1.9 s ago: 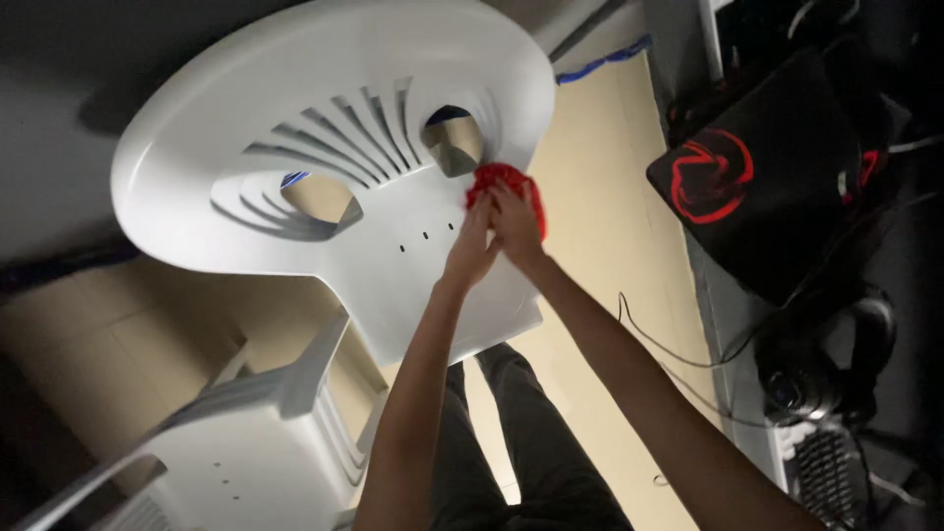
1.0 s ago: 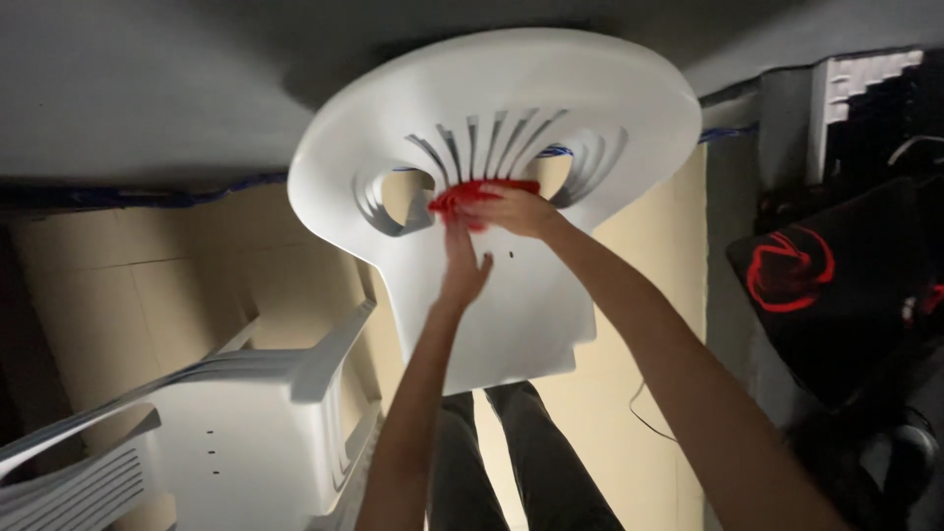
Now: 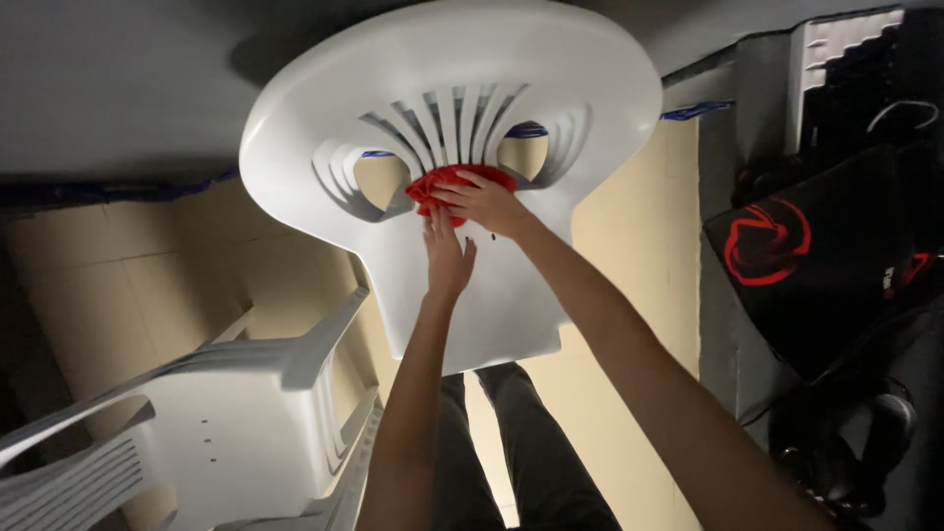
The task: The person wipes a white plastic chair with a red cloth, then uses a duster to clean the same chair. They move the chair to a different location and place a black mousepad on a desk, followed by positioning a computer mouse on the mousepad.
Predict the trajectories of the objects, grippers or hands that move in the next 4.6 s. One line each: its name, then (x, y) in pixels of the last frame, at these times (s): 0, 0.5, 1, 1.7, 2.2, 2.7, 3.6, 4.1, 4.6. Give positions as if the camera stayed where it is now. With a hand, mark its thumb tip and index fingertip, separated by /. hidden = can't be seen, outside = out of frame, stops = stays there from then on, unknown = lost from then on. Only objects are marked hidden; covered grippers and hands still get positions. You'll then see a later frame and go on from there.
red cloth: (460, 189) (554, 264) (570, 257) (572, 249) (587, 278) (657, 380) outside outside (186, 439)
white plastic chair: (462, 207) (462, 207) (472, 200) (479, 191) (474, 212) (479, 290) outside outside outside
left hand: (473, 244)/(440, 207) (440, 304)/(410, 278) (424, 292)/(387, 289) (424, 276)/(391, 287) (415, 307)/(382, 308) (377, 437)/(349, 419) outside outside outside
right hand: (467, 212)/(442, 203) (533, 288)/(546, 246) (556, 263)/(582, 236) (559, 249)/(563, 237) (574, 281)/(579, 265) (646, 386)/(640, 354) outside outside (171, 463)/(178, 422)

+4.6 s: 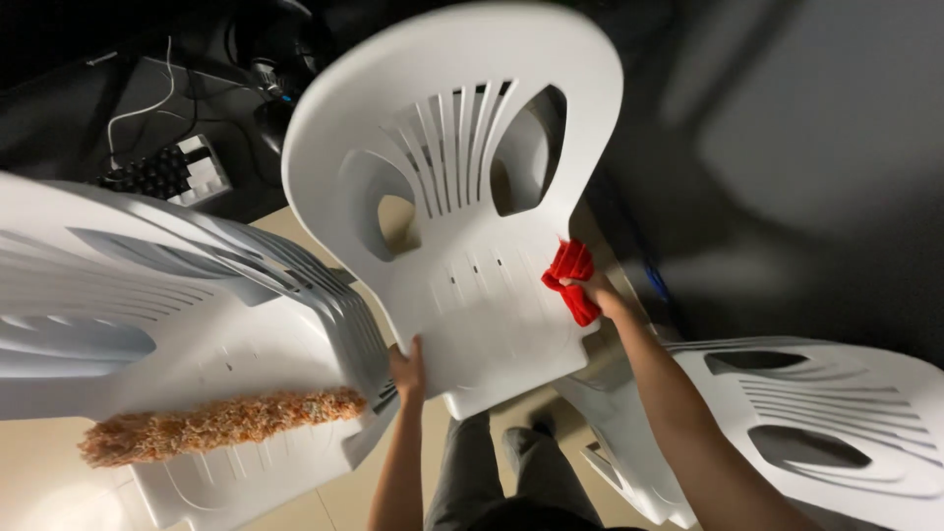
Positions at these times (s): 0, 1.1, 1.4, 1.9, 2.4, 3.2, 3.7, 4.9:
red cloth: (572, 280) (724, 436) outside (749, 487) (670, 419) (758, 438) (745, 468) (708, 404)
white plastic chair: (465, 239) (579, 298) stops
left hand: (416, 335)/(407, 340) (731, 481)/(732, 427) outside (727, 505)/(737, 479) (672, 389)/(666, 368) (680, 424)/(689, 396) (681, 454)/(692, 431) (703, 390)/(704, 364)
right hand: (563, 279)/(568, 267) (733, 430)/(706, 401) outside (775, 496)/(761, 469) (648, 425)/(671, 396) (710, 412)/(746, 409) (718, 465)/(751, 459) (686, 399)/(716, 400)

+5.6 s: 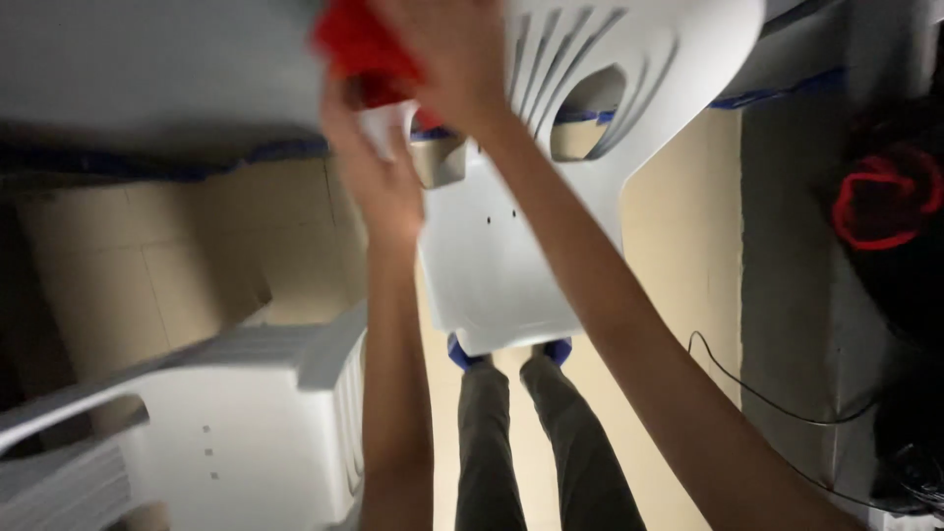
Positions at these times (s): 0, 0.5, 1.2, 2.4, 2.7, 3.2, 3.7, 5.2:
red cloth: (369, 52) outside (577, 186) (481, 49) (486, 83) (546, 222) (603, 247) (620, 274)
white plastic chair: (513, 180) (513, 180) (513, 180) (513, 180) (513, 180) (513, 180) (525, 185) (520, 211)
left hand: (391, 118)/(328, 70) (533, 43)/outside (581, 220)/(584, 186) (519, 154)/(467, 93) (514, 138)/(473, 81) (497, 263)/(484, 234) (461, 285)/(421, 277) (457, 310)/(430, 309)
right hand: (390, 75)/(384, 1) (486, 39)/outside (570, 214)/(568, 187) (488, 84)/(455, 68) (499, 123)/(473, 111) (546, 250)/(530, 223) (587, 251)/(638, 220) (616, 270)/(615, 249)

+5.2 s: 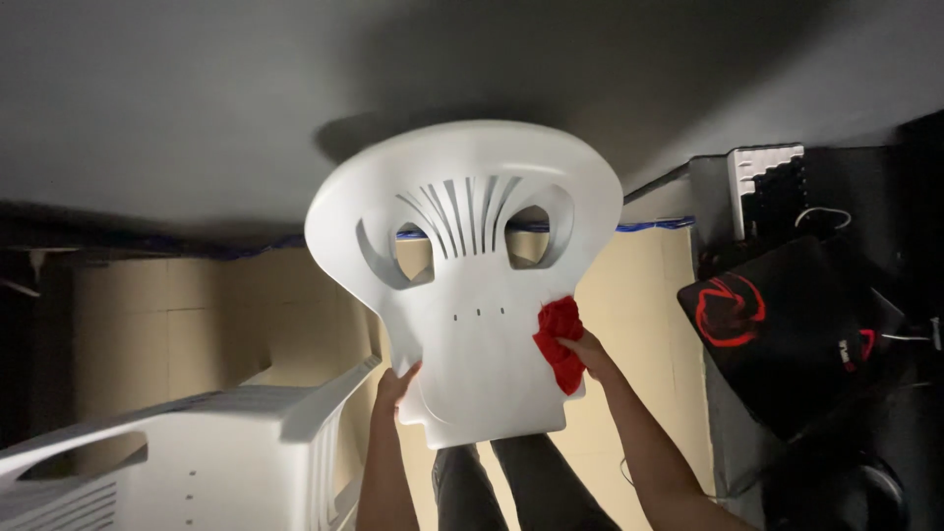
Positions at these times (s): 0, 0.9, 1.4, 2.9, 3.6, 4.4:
red cloth: (561, 342) (606, 418) (260, 471) (219, 449) (303, 442) (549, 371)
white plastic chair: (475, 283) (391, 366) outside (152, 505) (137, 486) (137, 486)
left hand: (424, 362)/(404, 362) outside outside outside (287, 461)/(285, 425) (525, 372)/(515, 347)
right hand: (555, 337)/(558, 322) (607, 421)/(591, 379) (243, 482)/(237, 457) (217, 460)/(210, 429) (323, 450)/(327, 394) (587, 363)/(589, 341)

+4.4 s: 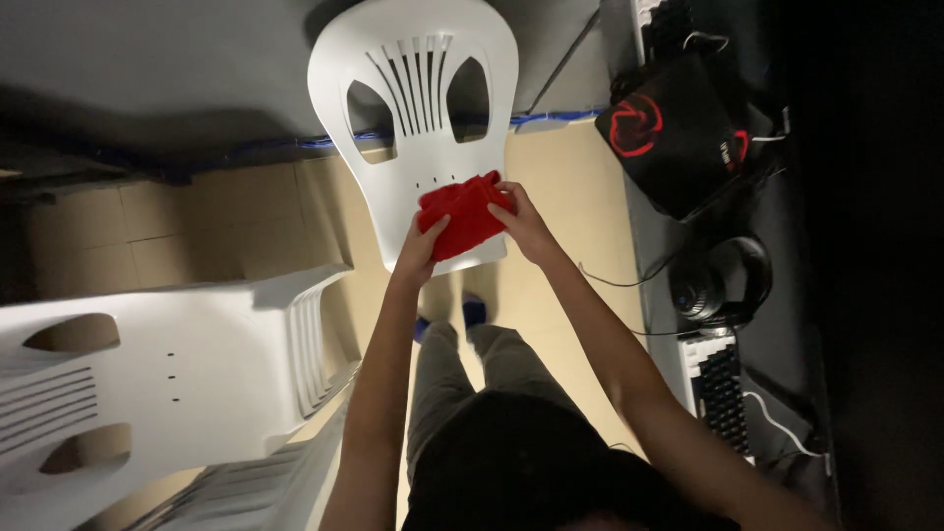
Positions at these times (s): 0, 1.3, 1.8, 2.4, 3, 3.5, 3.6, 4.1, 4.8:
red cloth: (465, 215) (394, 194) (430, 170) (486, 169) (404, 225) (324, 108) (304, 82) (330, 50) (499, 113)
left hand: (445, 215)/(440, 206) (389, 227)/(371, 213) (419, 232)/(402, 214) (428, 241)/(420, 220) (380, 223)/(360, 215) (317, 164)/(318, 157) (297, 139)/(301, 128) (333, 84)/(311, 61) (494, 138)/(477, 106)
right hand: (491, 203)/(493, 188) (382, 220)/(379, 193) (414, 187)/(425, 162) (473, 188)/(471, 166) (394, 246)/(393, 218) (314, 124)/(330, 102) (290, 103)/(297, 76) (318, 82)/(313, 53) (492, 139)/(485, 120)

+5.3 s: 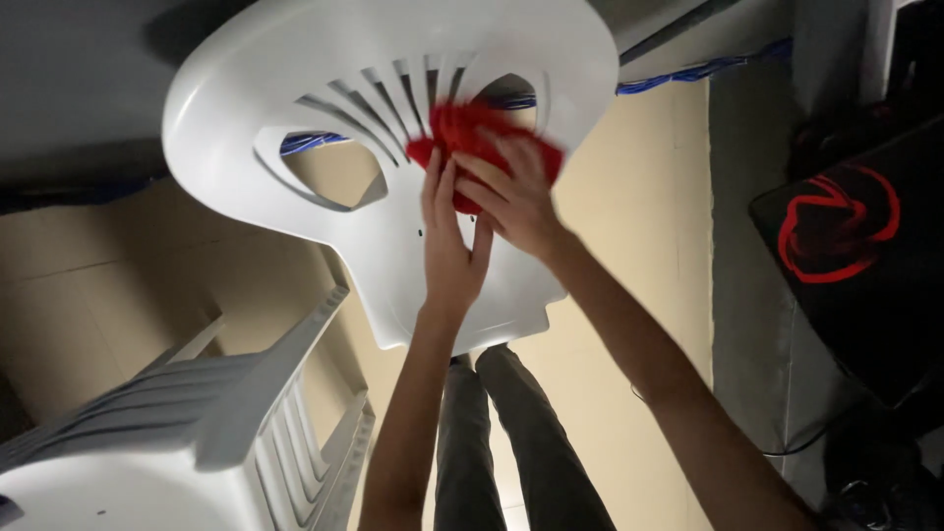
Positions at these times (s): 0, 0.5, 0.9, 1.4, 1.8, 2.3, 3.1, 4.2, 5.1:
red cloth: (484, 148) (423, 145) (412, 151) (361, 139) (424, 201) (545, 261) (553, 247) (565, 256) (623, 355)
white plastic chair: (435, 195) (435, 195) (435, 195) (435, 195) (435, 195) (441, 195) (447, 186) (451, 194) (415, 247)
left hand: (482, 211)/(446, 161) (428, 188)/(385, 156) (425, 196)/(382, 168) (391, 181)/(357, 147) (425, 245)/(419, 214) (408, 300)/(365, 297) (399, 283)/(376, 293) (400, 292)/(386, 291) (336, 459)/(312, 438)
right hand: (474, 203)/(463, 182) (425, 163)/(395, 159) (421, 170)/(380, 169) (366, 146)/(337, 140) (448, 234)/(435, 200) (530, 269)/(560, 235) (538, 250)/(536, 237) (552, 252)/(546, 243) (610, 359)/(598, 323)

